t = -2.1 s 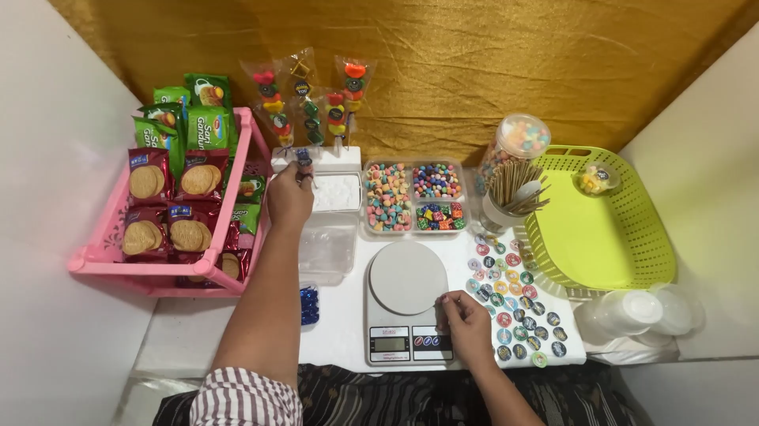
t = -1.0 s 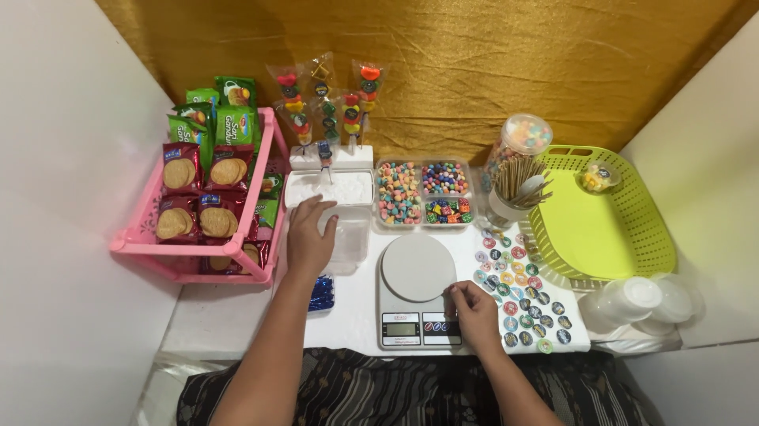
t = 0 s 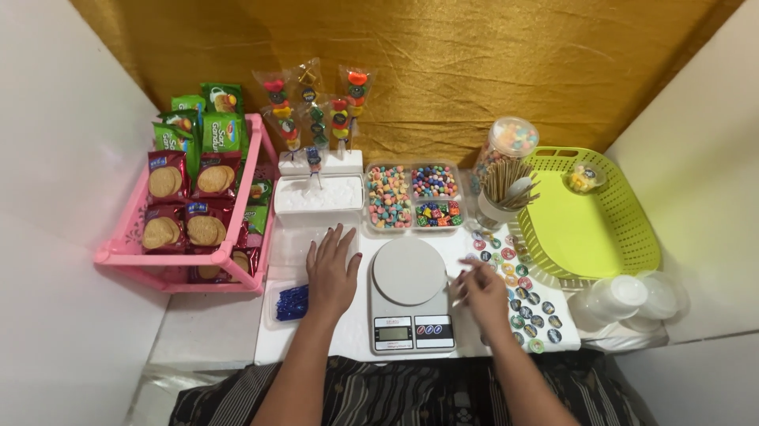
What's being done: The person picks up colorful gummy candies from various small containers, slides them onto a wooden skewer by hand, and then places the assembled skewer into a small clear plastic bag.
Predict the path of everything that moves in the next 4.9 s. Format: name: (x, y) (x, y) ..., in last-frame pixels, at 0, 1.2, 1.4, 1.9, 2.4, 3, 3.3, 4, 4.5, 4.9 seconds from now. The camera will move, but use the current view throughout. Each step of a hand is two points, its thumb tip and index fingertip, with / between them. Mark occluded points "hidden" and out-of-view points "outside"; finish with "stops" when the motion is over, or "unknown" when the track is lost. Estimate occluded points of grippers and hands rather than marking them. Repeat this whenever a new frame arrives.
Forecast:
wooden skewer: hidden hidden hidden (409, 309) (445, 286) (451, 279) (450, 281) (425, 293) (410, 305) (404, 312)
left hand: (358, 253)/(354, 231) (395, 312)/(401, 293) (406, 298)/(411, 274) (394, 291)/(413, 301) (387, 255)/(395, 227) (419, 223)/(430, 219) (425, 228)/(433, 219) (388, 300)/(392, 281) (384, 297)/(383, 283) (378, 293)/(378, 283)
right hand: (467, 275)/(459, 264) (580, 220)/(572, 212) (498, 277)/(491, 274) (429, 324)/(417, 332) (453, 312)/(446, 290) (457, 307)/(453, 287) (457, 309)/(452, 288) (441, 319)/(433, 303) (426, 328)/(418, 320) (423, 335)/(416, 326)

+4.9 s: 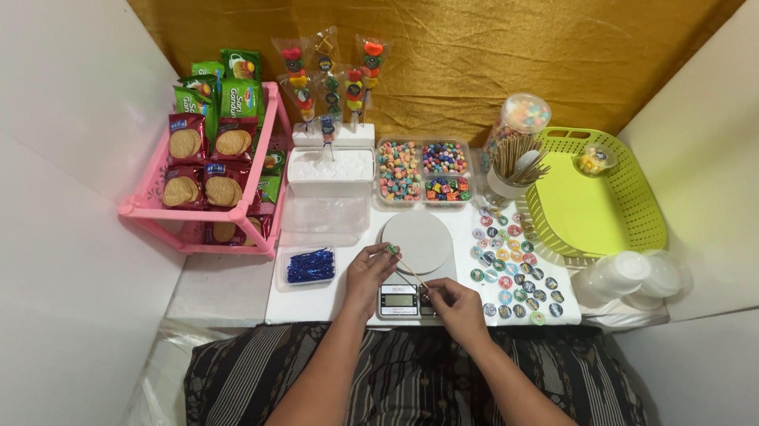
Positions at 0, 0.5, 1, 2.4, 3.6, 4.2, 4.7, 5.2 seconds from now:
left hand: (388, 254)/(388, 245) (392, 255)/(391, 250) (398, 258)/(395, 252) (389, 254)/(384, 250) (399, 256)/(392, 254) (402, 259)/(396, 256) (401, 257)/(405, 256) (400, 257)/(404, 255)

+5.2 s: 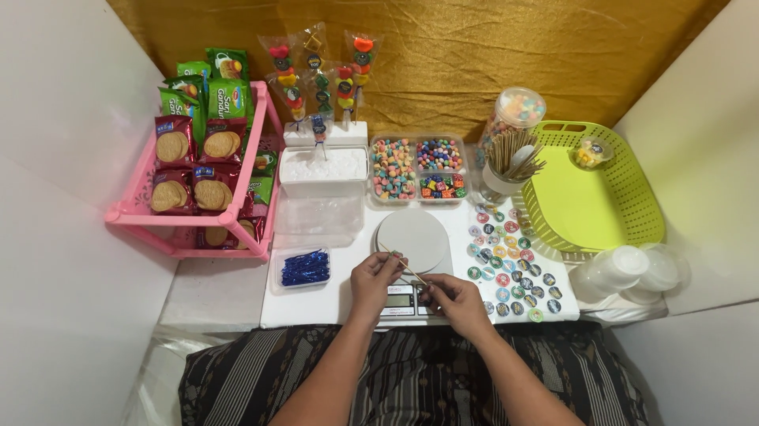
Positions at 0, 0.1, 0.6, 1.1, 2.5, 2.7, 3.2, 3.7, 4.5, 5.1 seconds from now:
wooden skewer: (406, 266) (405, 266) (404, 267) (403, 267) (406, 266) (408, 265) (411, 265) (413, 262) (422, 278) (419, 272)
left hand: (395, 258)/(399, 257) (396, 258)/(399, 257) (394, 256)/(397, 256) (392, 254)/(395, 254) (399, 256)/(401, 256) (399, 256)/(402, 255) (401, 258)/(407, 258) (401, 231)/(394, 214) (437, 189)/(442, 182) (434, 193)/(440, 189)

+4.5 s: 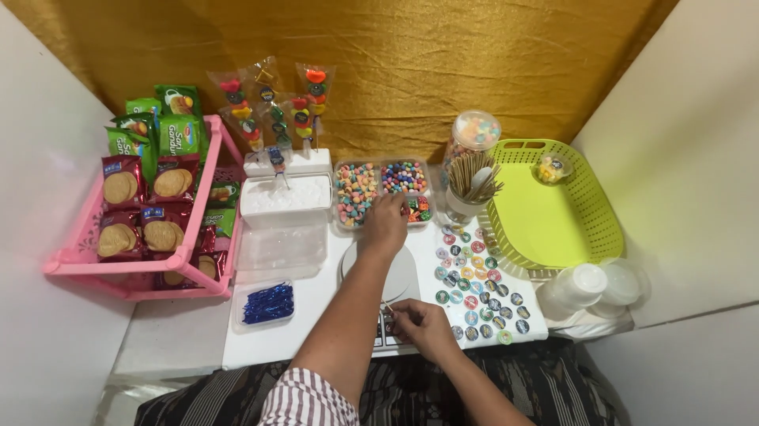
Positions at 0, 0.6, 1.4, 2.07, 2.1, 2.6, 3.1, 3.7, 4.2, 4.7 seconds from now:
wooden skewer: (388, 308) (384, 302) (377, 292) (373, 297) stops
red cube candy: hidden hidden (361, 240) (337, 280) (338, 279) (344, 281) (351, 284) (354, 286) stops
left hand: (400, 215)/(404, 208) (396, 219)/(402, 215) (356, 241)/(366, 234) (334, 285)/(338, 272) (336, 284)/(338, 270) (340, 285)/(341, 271) (348, 288)/(349, 276) (350, 290)/(347, 271) (354, 291)/(348, 272) (359, 292)/(350, 271)

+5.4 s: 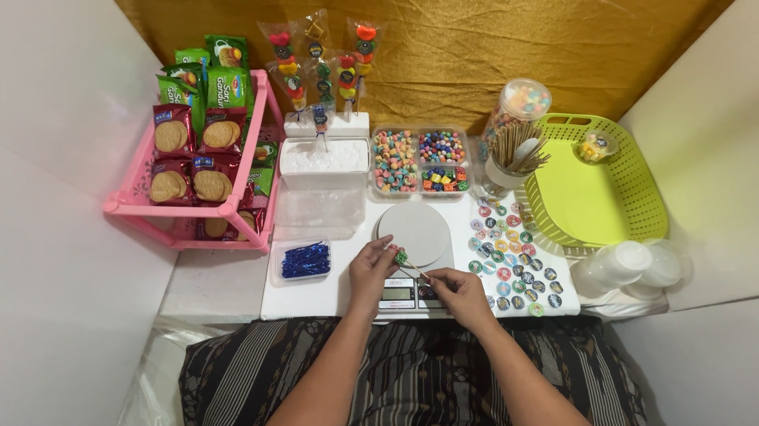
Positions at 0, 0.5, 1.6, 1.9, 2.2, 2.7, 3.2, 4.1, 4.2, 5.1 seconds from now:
wooden skewer: (410, 264) (411, 264) (411, 265) (412, 265) (411, 263) (410, 261) (417, 266) (425, 271) (425, 271) (413, 264)
left hand: (392, 250)/(391, 238) (390, 251)/(392, 251) (399, 254)/(397, 251) (400, 252)/(398, 250) (391, 245)/(396, 248) (382, 240)/(385, 235) (417, 208)/(420, 198) (433, 181)/(428, 182) (438, 184)/(430, 182) (430, 193)/(436, 182)

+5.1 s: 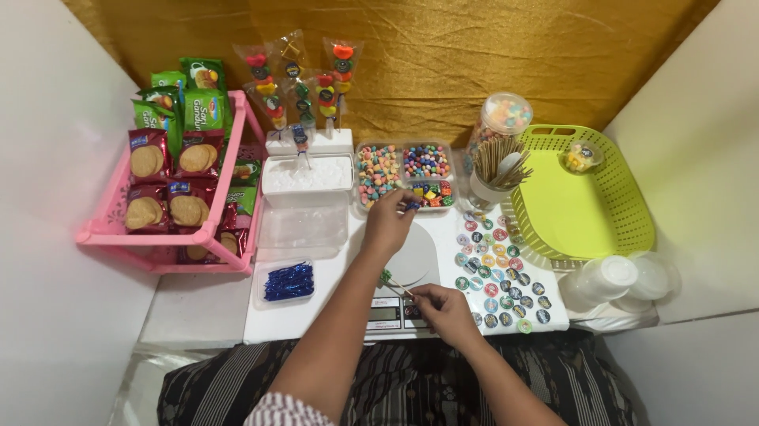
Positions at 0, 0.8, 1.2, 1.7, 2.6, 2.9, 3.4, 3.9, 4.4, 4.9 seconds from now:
blue cube candy: (410, 205) (358, 263) (358, 262) (364, 265) stops
left hand: (412, 214)/(417, 202) (357, 270)/(353, 261) (358, 268)/(353, 260) (364, 270)/(361, 260) (368, 272)/(364, 263) (368, 272)/(365, 265) (369, 272)/(361, 266) (370, 271)/(362, 263) (376, 277)/(371, 264) (374, 275)/(371, 265)

